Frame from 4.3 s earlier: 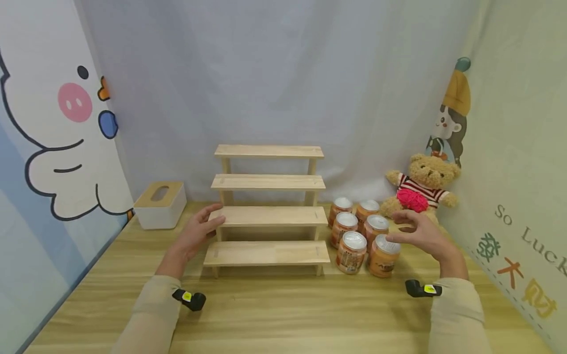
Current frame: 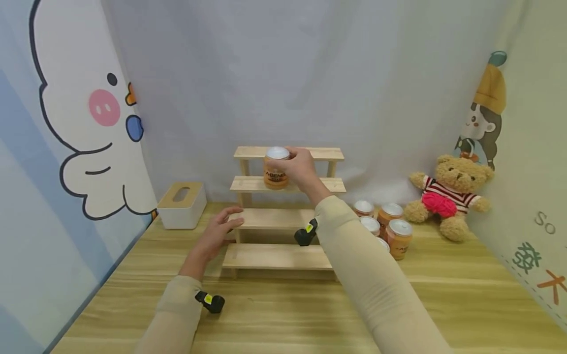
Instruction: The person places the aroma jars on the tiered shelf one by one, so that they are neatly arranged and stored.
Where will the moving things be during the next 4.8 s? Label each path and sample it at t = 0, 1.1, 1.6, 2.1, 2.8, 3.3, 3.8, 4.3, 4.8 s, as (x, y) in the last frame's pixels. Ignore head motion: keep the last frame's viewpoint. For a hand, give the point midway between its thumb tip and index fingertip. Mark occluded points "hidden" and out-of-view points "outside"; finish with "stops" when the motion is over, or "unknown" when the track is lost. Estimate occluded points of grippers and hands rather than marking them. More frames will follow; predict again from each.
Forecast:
peach patterned aroma jar: (383, 246) (383, 246) (383, 246) (383, 246) (383, 246) (374, 256) (374, 255) (374, 256) (383, 241)
right hand: (267, 159) (265, 157) (290, 162) (333, 185) (356, 227) (363, 236) (361, 242) (361, 243) (371, 230)

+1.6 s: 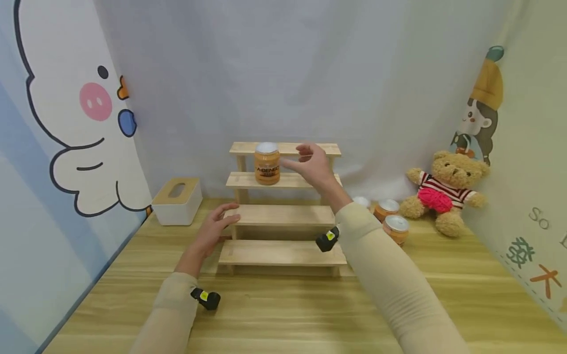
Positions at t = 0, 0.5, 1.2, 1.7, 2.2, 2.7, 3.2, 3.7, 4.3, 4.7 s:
peach patterned aroma jar: (375, 254) (375, 254) (375, 254) (371, 254) (371, 253) (371, 253) (380, 238) (367, 207) (332, 173) (316, 167)
right hand: (286, 158) (330, 181) (353, 223) (360, 233) (358, 238) (358, 240) (367, 226) (357, 196) (325, 160) (308, 153)

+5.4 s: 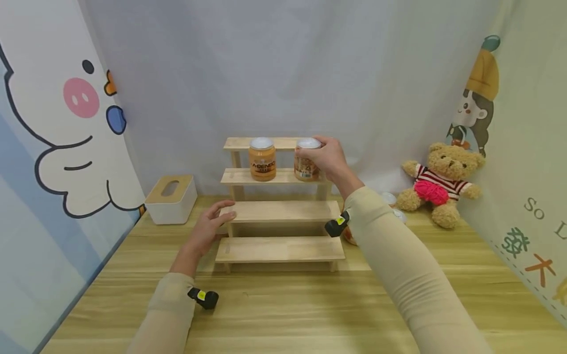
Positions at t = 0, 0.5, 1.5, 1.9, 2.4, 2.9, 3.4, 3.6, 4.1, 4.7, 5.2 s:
orange aroma jar with silver lid: (399, 216) (399, 216) (399, 216) (399, 216) (389, 228) (390, 227) (390, 226) (391, 227) (398, 214) (382, 204) (335, 196)
right hand: (297, 147) (299, 148) (356, 179) (380, 194) (385, 210) (380, 216) (380, 214) (382, 214) (387, 204) (373, 192) (329, 184)

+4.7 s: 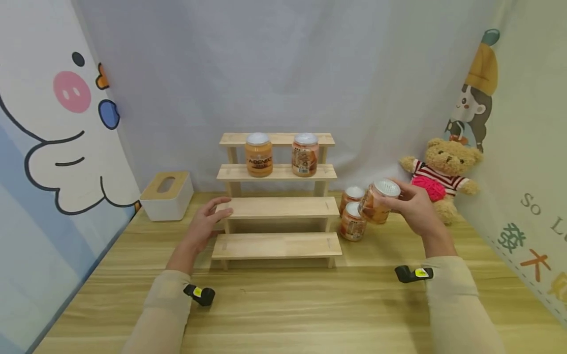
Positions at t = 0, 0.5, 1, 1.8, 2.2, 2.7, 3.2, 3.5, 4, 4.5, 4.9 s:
orange aroma jar with silver lid: (379, 202) (332, 193) (290, 193) (264, 194) (262, 194) stops
right hand: (370, 189) (326, 181) (284, 180) (256, 180) (253, 182) (257, 180) (257, 180) (262, 177) (304, 179) (343, 189) (348, 198)

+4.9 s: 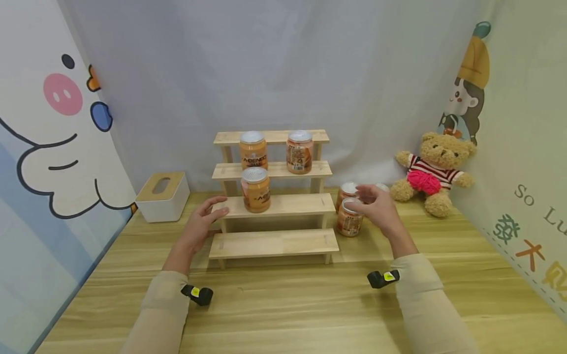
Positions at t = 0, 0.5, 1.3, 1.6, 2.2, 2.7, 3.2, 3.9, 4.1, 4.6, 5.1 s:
peach patterned aroma jar: (350, 218) (350, 218) (350, 217) (352, 214) (358, 195) (332, 188) (307, 190) (301, 189) stops
right hand: (344, 195) (340, 202) (341, 204) (342, 201) (348, 182) (322, 177) (297, 177) (292, 177) (292, 178) (291, 177) (299, 176)

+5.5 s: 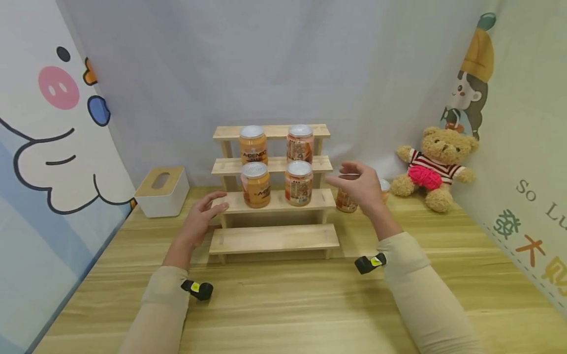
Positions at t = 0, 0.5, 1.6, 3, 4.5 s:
orange aroma jar with silver lid: (384, 190) (384, 190) (375, 195) (375, 190) (271, 224)
right hand: (328, 172) (360, 174) (368, 185) (365, 180) (269, 212)

